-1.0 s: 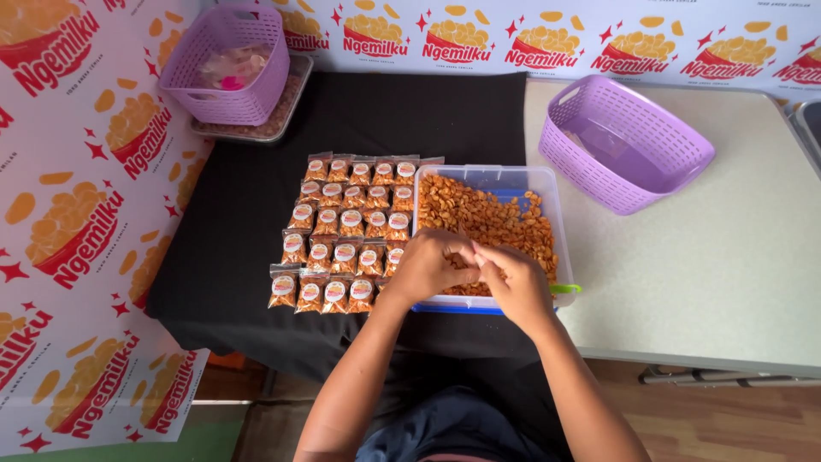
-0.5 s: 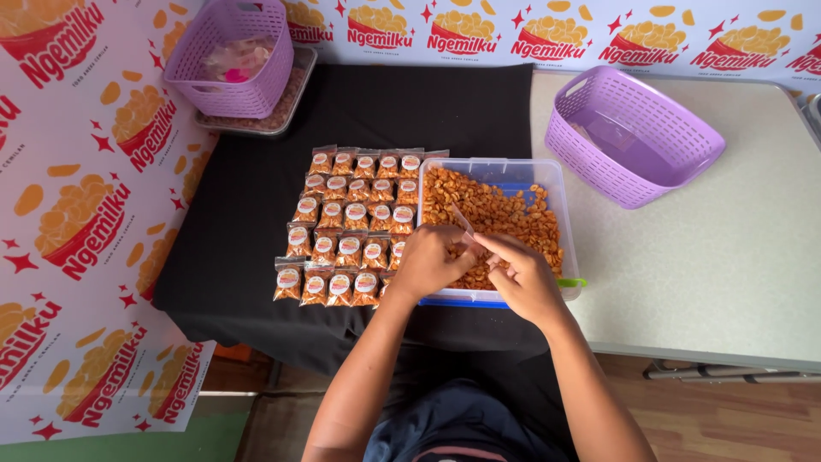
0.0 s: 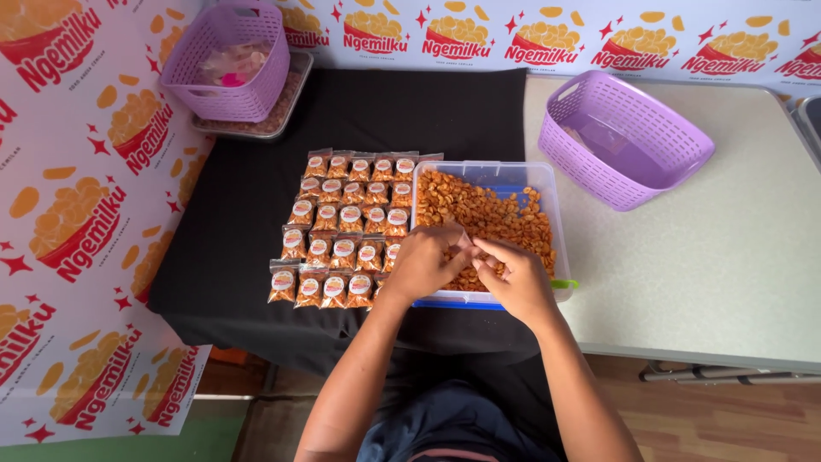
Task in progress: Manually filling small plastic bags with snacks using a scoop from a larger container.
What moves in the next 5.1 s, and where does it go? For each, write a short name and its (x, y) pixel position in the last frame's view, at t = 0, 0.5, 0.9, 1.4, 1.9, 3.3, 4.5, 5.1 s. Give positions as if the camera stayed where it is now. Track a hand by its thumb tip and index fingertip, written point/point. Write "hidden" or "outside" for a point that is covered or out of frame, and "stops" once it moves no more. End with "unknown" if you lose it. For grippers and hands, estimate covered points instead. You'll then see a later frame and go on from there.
small clear plastic bag: (463, 241) (465, 231) (467, 242) (470, 243) (472, 248) (476, 246) (469, 260) (467, 264)
left hand: (477, 253)/(470, 255) (482, 249)/(469, 256) (482, 249)/(466, 260) (483, 253)/(467, 263) (484, 254)/(469, 263) (470, 265)/(457, 268) (474, 283)/(484, 241) (472, 281)/(484, 251)
right hand: (482, 265)/(473, 239) (475, 266)/(470, 265) (475, 268)/(476, 273) (476, 265)/(478, 274) (482, 265)/(484, 272) (491, 261)/(494, 259) (483, 264)/(481, 269) (471, 270)/(482, 264)

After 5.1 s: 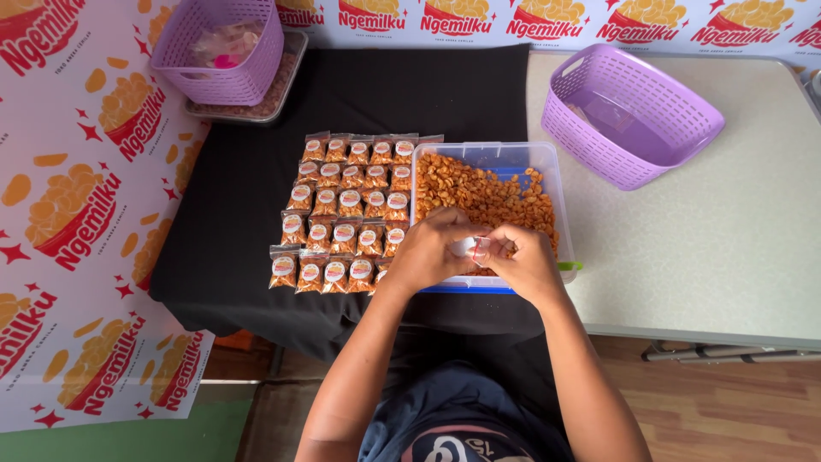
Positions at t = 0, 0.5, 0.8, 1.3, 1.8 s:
left hand: (473, 264)/(486, 233) (483, 273)/(491, 229) (481, 269)/(489, 225) (476, 257)/(480, 217) (477, 260)/(478, 222)
right hand: (472, 252)/(484, 246) (479, 251)/(482, 245) (486, 245)/(481, 243) (537, 243)/(544, 239) (547, 269)/(554, 269)

